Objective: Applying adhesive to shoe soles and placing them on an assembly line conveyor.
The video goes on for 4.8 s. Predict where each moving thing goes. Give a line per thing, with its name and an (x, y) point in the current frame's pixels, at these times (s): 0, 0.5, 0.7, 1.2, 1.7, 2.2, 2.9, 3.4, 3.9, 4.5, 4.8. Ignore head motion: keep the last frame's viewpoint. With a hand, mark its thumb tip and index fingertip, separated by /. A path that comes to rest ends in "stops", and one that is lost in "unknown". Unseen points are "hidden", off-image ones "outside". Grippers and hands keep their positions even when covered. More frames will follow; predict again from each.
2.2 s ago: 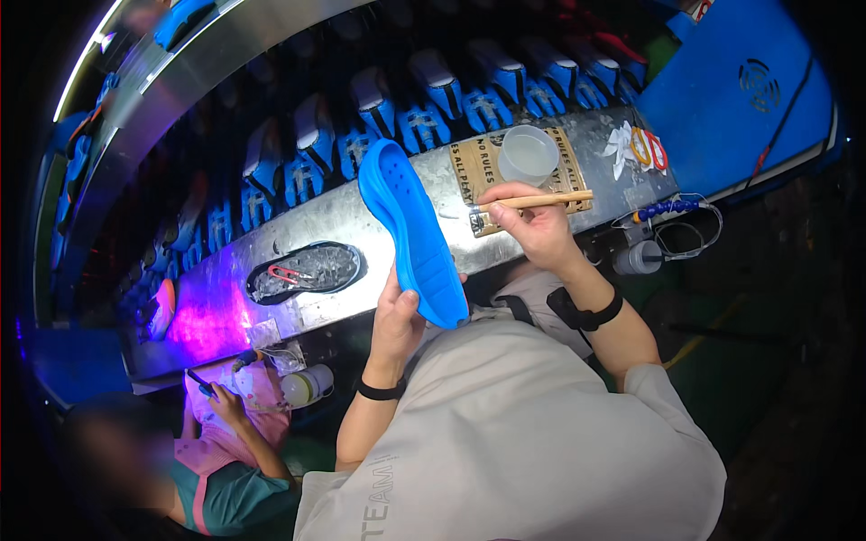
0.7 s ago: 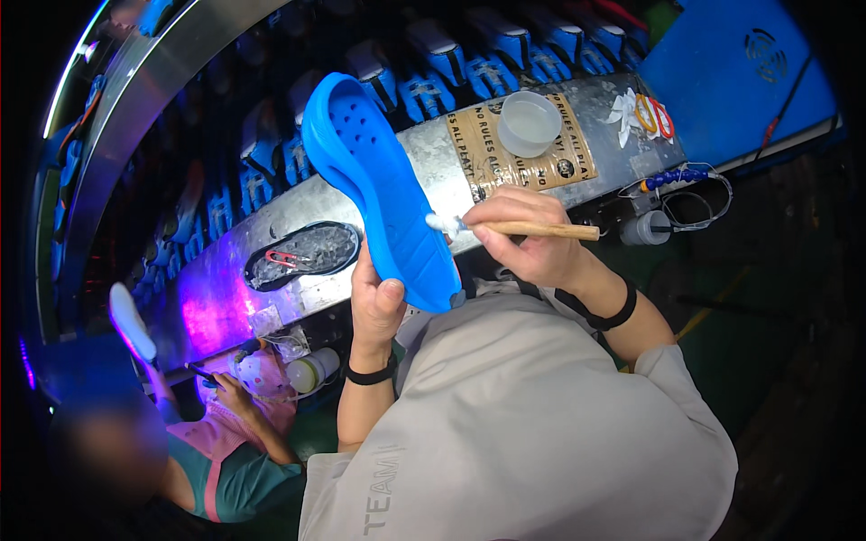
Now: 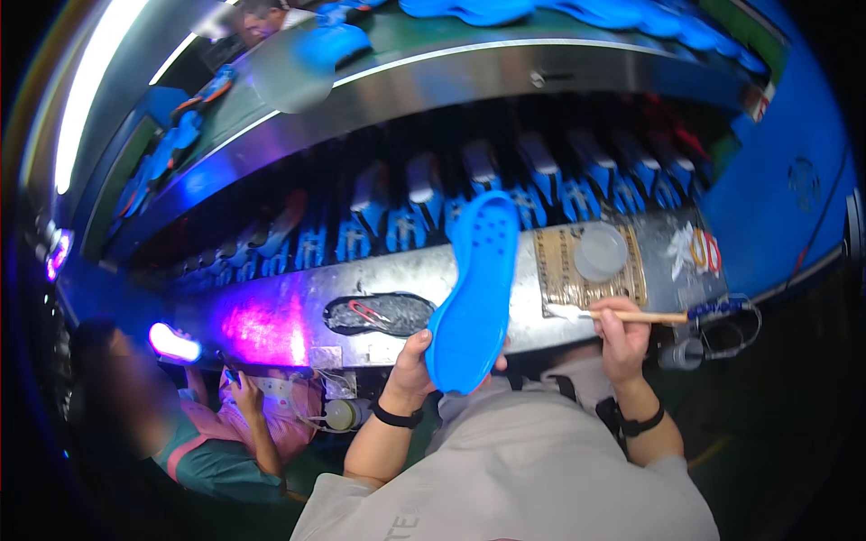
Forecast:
wooden-handled adhesive brush: (618, 315) (616, 323) (616, 326) (627, 315) (634, 239) (630, 277) (573, 303) (573, 328) (574, 348) (609, 315) (614, 319)
blue shoe sole: (475, 293) (353, 42) stops
blue shoe sole: (183, 133) (183, 133) (183, 133) (182, 134) (292, 220) (478, 355) (488, 356) (479, 332) (472, 326) (295, 105) (297, 67)
left hand: (423, 329)/(493, 309) (232, 56)/(278, 48) (194, 114)/(202, 120) (178, 147)/(180, 161) (194, 260)/(185, 243) (451, 355)/(484, 329) (474, 365)/(488, 335) (471, 353)/(478, 313) (461, 336)/(469, 305) (233, 91)/(282, 62) (189, 131)/(177, 139)
right hand: (602, 315)/(593, 310) (601, 320)/(593, 318) (602, 324)/(594, 322) (609, 312)/(605, 308) (624, 244)/(624, 243) (611, 276)/(606, 274) (549, 304)/(545, 299) (547, 337)/(542, 334) (549, 357)/(544, 354) (597, 314)/(590, 311) (604, 318)/(596, 315)

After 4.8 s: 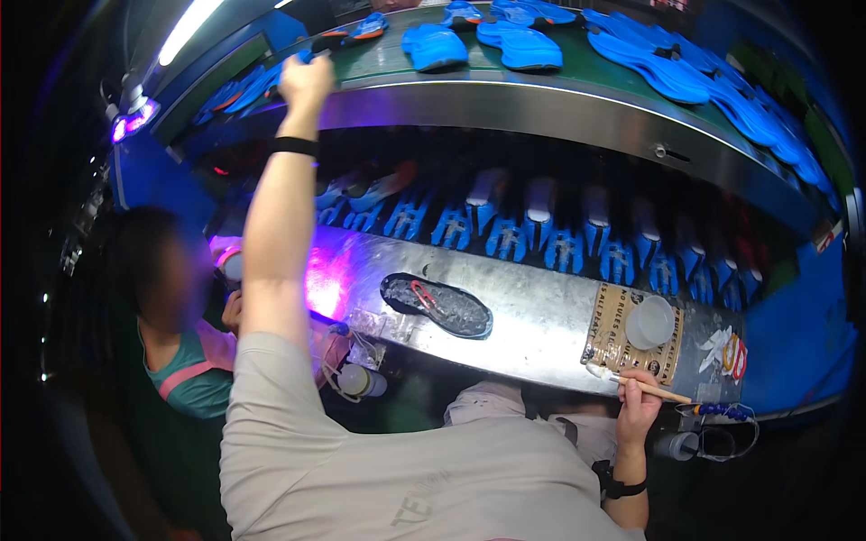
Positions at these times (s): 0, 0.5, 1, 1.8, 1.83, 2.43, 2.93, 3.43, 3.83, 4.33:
wooden-handled adhesive brush: (641, 385) (646, 383) (692, 325) (646, 362) (636, 364) (616, 357) (607, 379) (605, 398) (636, 379) (620, 369)
blue shoe sole: (275, 77) (297, 71) (350, 156) (512, 373) (513, 373) (518, 374) (522, 354) (520, 347) (450, 179) (410, 55)
left hand: (317, 60)/(300, 64) (281, 89)/(283, 96) (217, 183)/(218, 171) (493, 379)/(511, 354) (494, 378)/(513, 354) (502, 380)/(522, 357) (506, 366)/(523, 335) (503, 352)/(518, 328) (398, 175)/(441, 159) (381, 42)/(388, 44)
right hand: (634, 381)/(627, 376) (635, 378)/(630, 374) (680, 326)/(679, 328) (626, 360)/(622, 352) (619, 361)/(615, 353) (592, 351)/(590, 345) (581, 380)/(577, 376) (579, 401)/(574, 395) (620, 378)/(613, 371) (605, 365)/(600, 361)

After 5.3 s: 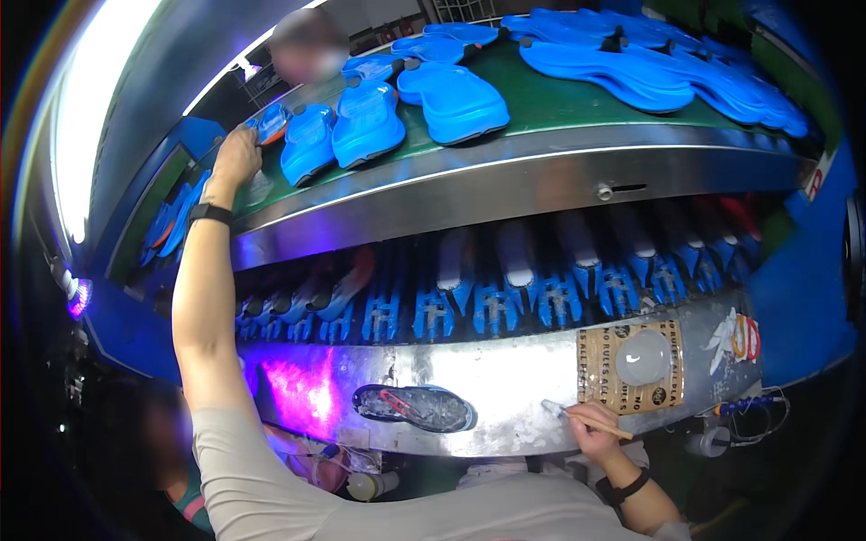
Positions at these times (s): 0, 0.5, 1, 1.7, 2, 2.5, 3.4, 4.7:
wooden-handled adhesive brush: (589, 421) (585, 414) (679, 354) (626, 421) (608, 419) (599, 451) (598, 470) (595, 425)
blue shoe sole: (269, 126) (242, 199) (479, 391) (519, 426) (524, 436) (512, 425) (494, 412) (288, 107)
left hand: (255, 147)/(254, 142) (247, 219)/(250, 225) (451, 409)/(469, 389) (514, 485)/(514, 412) (517, 500)/(520, 422) (505, 493)/(507, 413) (501, 498)/(492, 405) (234, 135)/(289, 114)
right hand: (574, 419)/(573, 412) (570, 414)/(568, 408) (665, 358)/(665, 356) (598, 425)/(592, 414) (585, 422)/(581, 409) (575, 453)/(571, 448) (572, 471)/(568, 468) (585, 421)/(581, 412)

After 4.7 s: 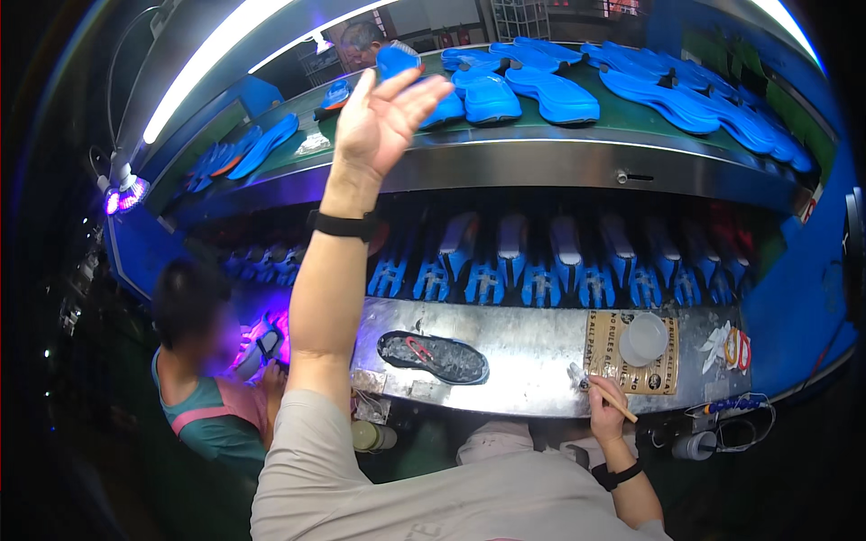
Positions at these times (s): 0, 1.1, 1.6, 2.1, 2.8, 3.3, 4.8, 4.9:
wooden-handled adhesive brush: (604, 394) (606, 393) (614, 386) (697, 340) (668, 362) (629, 381) (638, 412) (643, 410)
blue shoe sole: (334, 97) (361, 117) (370, 159) (543, 368) (550, 365) (556, 370) (523, 345) (521, 344)
left hand: (370, 71)/(412, 71) (352, 113)/(345, 116) (391, 208)/(391, 201) (510, 380)/(550, 377) (555, 423)/(552, 365) (561, 434)/(558, 370) (547, 429)/(543, 357) (546, 430)/(542, 357)
right hand: (595, 389)/(593, 380) (598, 390)/(593, 381) (598, 382)/(594, 372) (682, 339)/(681, 337) (652, 358)/(650, 352) (609, 377)/(607, 369) (611, 416)/(606, 413) (613, 414)/(608, 412)

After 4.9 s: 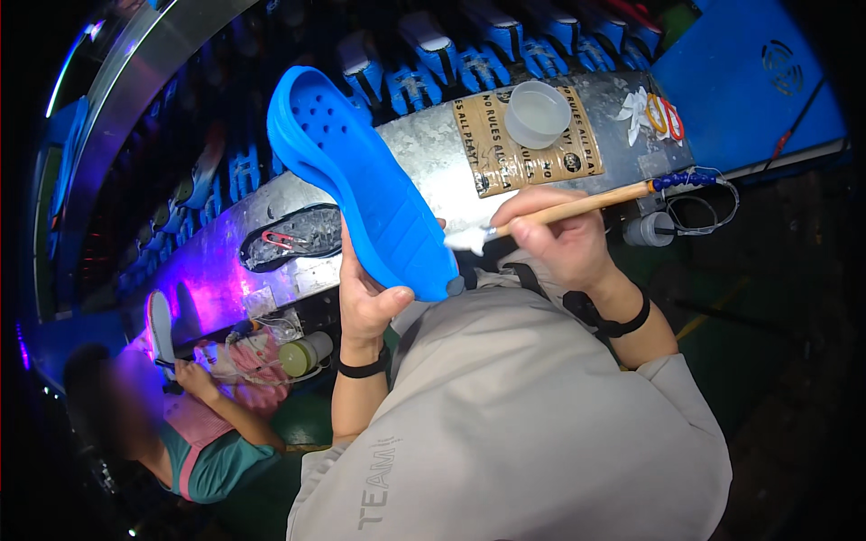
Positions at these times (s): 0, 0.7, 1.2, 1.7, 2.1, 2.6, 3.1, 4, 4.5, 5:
wooden-handled adhesive brush: (551, 215) (524, 189) (518, 202) (514, 200) (549, 177) (574, 101) (579, 143) (523, 166) (513, 220) (522, 241)
blue shoe sole: (360, 185) (166, 32) (125, 21) stops
blue shoe sole: (77, 137) (77, 137) (77, 137) (68, 162) (72, 156) (185, 225) (406, 255) (413, 250) (391, 237) (389, 231)
left hand: (414, 290)/(377, 191) (63, 159)/(135, 47) (72, 174)/(44, 192) (64, 191)/(67, 202) (66, 187)/(70, 185) (93, 231)/(111, 216) (384, 300)/(422, 235) (394, 296)/(413, 236) (375, 282)/(392, 223) (375, 263)/(386, 212)
right hand: (505, 234)/(496, 233) (509, 192)/(501, 187) (500, 203)/(496, 198) (494, 203)/(491, 196) (527, 176)/(523, 166) (562, 105)/(562, 103) (553, 143)/(546, 136) (491, 173)/(485, 165) (478, 232)/(470, 228) (488, 257)/(481, 253)

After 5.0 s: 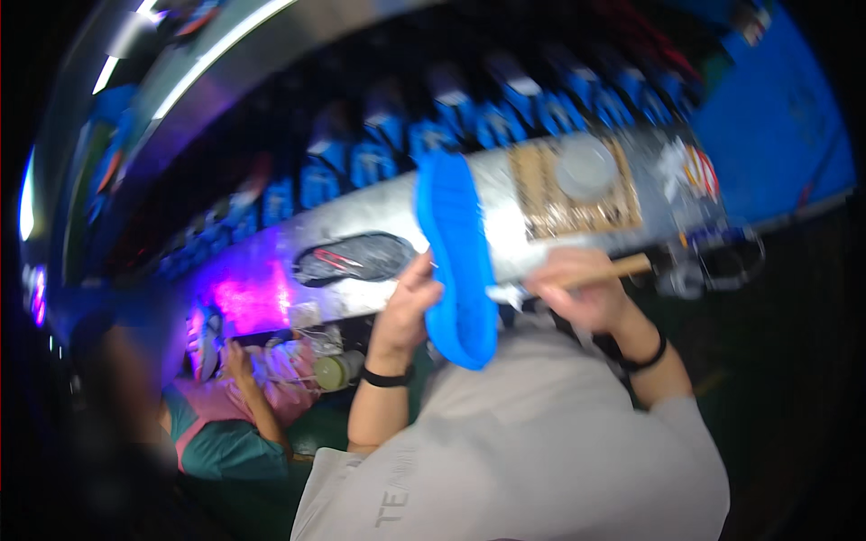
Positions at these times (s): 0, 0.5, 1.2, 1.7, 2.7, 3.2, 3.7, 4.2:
wooden-handled adhesive brush: (572, 280) (603, 234) (593, 257) (596, 179) stops
blue shoe sole: (456, 260) (350, 189) (191, 32) hidden hidden hidden (192, 29) (192, 29)
left hand: (441, 287)/(452, 242) (300, 221)/(358, 177) (194, 55)/(193, 42) (199, 56)/(204, 46) (233, 43)/(234, 31) (522, 349)/(515, 342) stops
right hand: (544, 291)/(537, 287) (591, 233)/(580, 225) (581, 243)/(578, 225) (604, 180)/(596, 157) (536, 356)/(527, 356) (532, 355)/(531, 351) stops

